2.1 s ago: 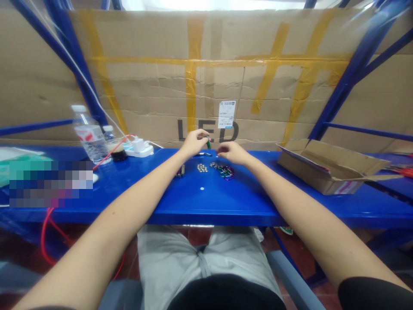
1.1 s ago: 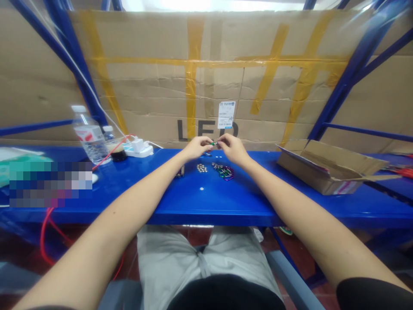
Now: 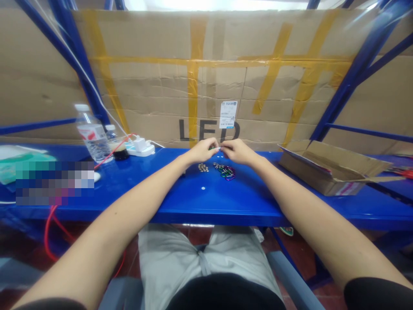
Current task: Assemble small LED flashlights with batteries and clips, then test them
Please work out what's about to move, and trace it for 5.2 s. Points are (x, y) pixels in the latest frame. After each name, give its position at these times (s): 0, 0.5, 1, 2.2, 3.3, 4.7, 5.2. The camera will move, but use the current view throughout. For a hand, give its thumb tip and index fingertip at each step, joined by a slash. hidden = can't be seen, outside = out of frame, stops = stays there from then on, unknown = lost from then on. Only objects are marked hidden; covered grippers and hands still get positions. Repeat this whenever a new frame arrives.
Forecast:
green mini flashlight: (216, 148) (218, 147) (218, 147) (218, 146) (210, 139) (213, 142) (214, 144)
green carabiner clip: hidden hidden hidden hidden (220, 165) (219, 145) (219, 146)
left hand: (218, 150)/(217, 151) (219, 149)/(220, 150) (222, 149)/(220, 149) (220, 148)/(221, 147) (213, 143)/(214, 137) (219, 144)/(217, 145) (219, 145)/(218, 145)
right hand: (222, 149)/(225, 156) (221, 151)/(226, 153) (223, 150)/(228, 151) (222, 149)/(226, 151) (223, 168)/(223, 167) (224, 148)/(222, 151) (222, 148)/(223, 151)

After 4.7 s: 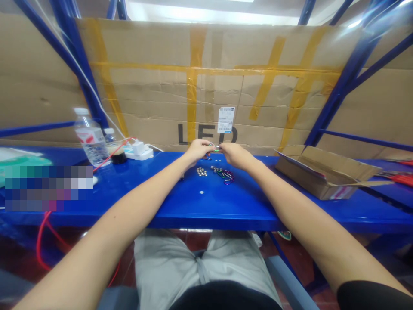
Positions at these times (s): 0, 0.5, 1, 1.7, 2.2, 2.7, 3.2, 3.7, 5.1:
left hand: (217, 148)/(215, 149) (217, 149)/(216, 149) (215, 149)/(217, 149) (217, 151)/(218, 150) (216, 151)/(221, 150) (216, 149)/(217, 150) (212, 146)/(215, 146) (208, 145)/(211, 144) (205, 149)/(207, 146)
right hand: (222, 152)/(220, 155) (220, 152)/(221, 155) (218, 152)/(221, 152) (218, 152)/(222, 152) (221, 149)/(221, 155) (221, 150)/(219, 152) (222, 146)/(221, 152) (222, 148)/(217, 148) (220, 163)/(216, 164)

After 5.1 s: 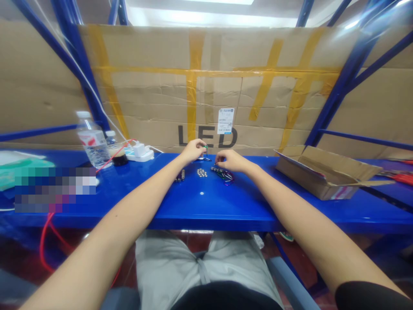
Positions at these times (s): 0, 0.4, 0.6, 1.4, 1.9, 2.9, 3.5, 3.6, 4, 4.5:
green mini flashlight: (204, 146) (204, 147) (209, 150) (213, 149) (214, 152) (208, 159) stops
left hand: (205, 150)/(207, 147) (207, 151)/(207, 148) (210, 153)/(208, 149) (214, 154)/(218, 148) (217, 157)/(227, 147) (198, 123)/(219, 138) (199, 124)/(220, 141) (199, 125)/(220, 141) (197, 127)/(219, 141) (197, 127)/(219, 141)
right hand: (220, 164)/(216, 165) (220, 170)/(215, 171) (219, 157)/(215, 155) (213, 155)/(213, 158) (214, 154)/(213, 158) (207, 166)/(206, 165) stops

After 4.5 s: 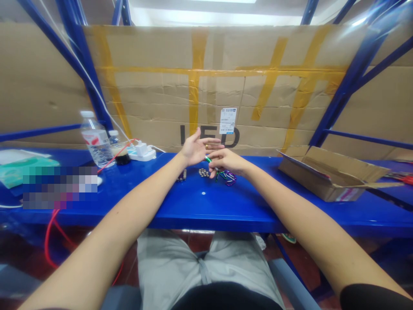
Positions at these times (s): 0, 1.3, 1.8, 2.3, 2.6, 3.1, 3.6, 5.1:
left hand: (199, 127)/(221, 140) (199, 126)/(221, 140) (198, 127)/(221, 140) (198, 127)/(221, 139) (199, 127)/(221, 139) (199, 127)/(220, 141) (212, 145)/(212, 148) (195, 162)/(196, 161)
right hand: (207, 167)/(210, 166) (207, 169)/(210, 170) (206, 167)/(210, 168) (206, 166)/(210, 167) (206, 165)/(210, 166) (208, 166)/(210, 167) (208, 157)/(210, 155) (214, 159)/(213, 157)

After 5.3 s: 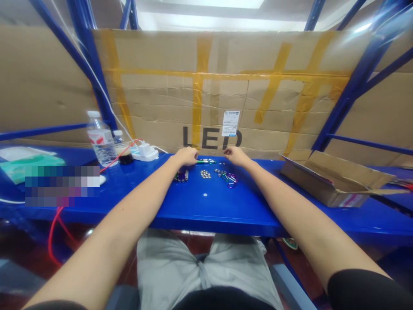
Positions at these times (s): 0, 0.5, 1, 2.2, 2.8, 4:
silver mini flashlight body: (187, 175) (187, 174) (214, 149) (221, 157) (220, 157) (221, 154)
left hand: (195, 163)/(195, 161) (185, 179)/(191, 171) (213, 161)/(214, 149) (200, 170)/(206, 169) (197, 168)/(201, 168) (208, 162)/(211, 161)
right hand: (226, 156)/(224, 155) (221, 155)/(219, 155) (210, 154)/(215, 157) (222, 160)/(223, 163) (221, 160)/(222, 163) (223, 158)/(221, 157)

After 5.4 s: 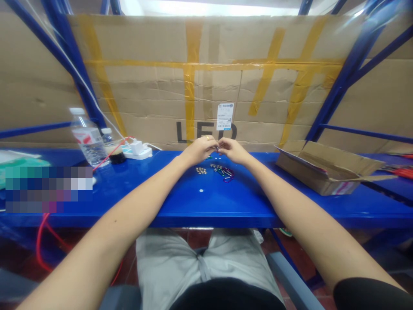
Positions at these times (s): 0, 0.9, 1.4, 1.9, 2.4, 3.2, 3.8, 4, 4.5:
silver mini flashlight body: (218, 148) (218, 146) (219, 145) (219, 147) (210, 153) (214, 150) stops
left hand: (216, 148)/(219, 149) (216, 146)/(221, 144) (215, 147)/(219, 143) (198, 152)/(202, 153) (195, 166)/(196, 165) (205, 151)/(207, 149) (214, 151)/(216, 151) (210, 148)/(211, 148) (190, 166)/(193, 166)
right hand: (218, 151)/(217, 148) (218, 150)/(218, 146) (218, 150)/(218, 146) (219, 151)/(219, 147) (210, 158)/(209, 155) (215, 155)/(215, 153) stops

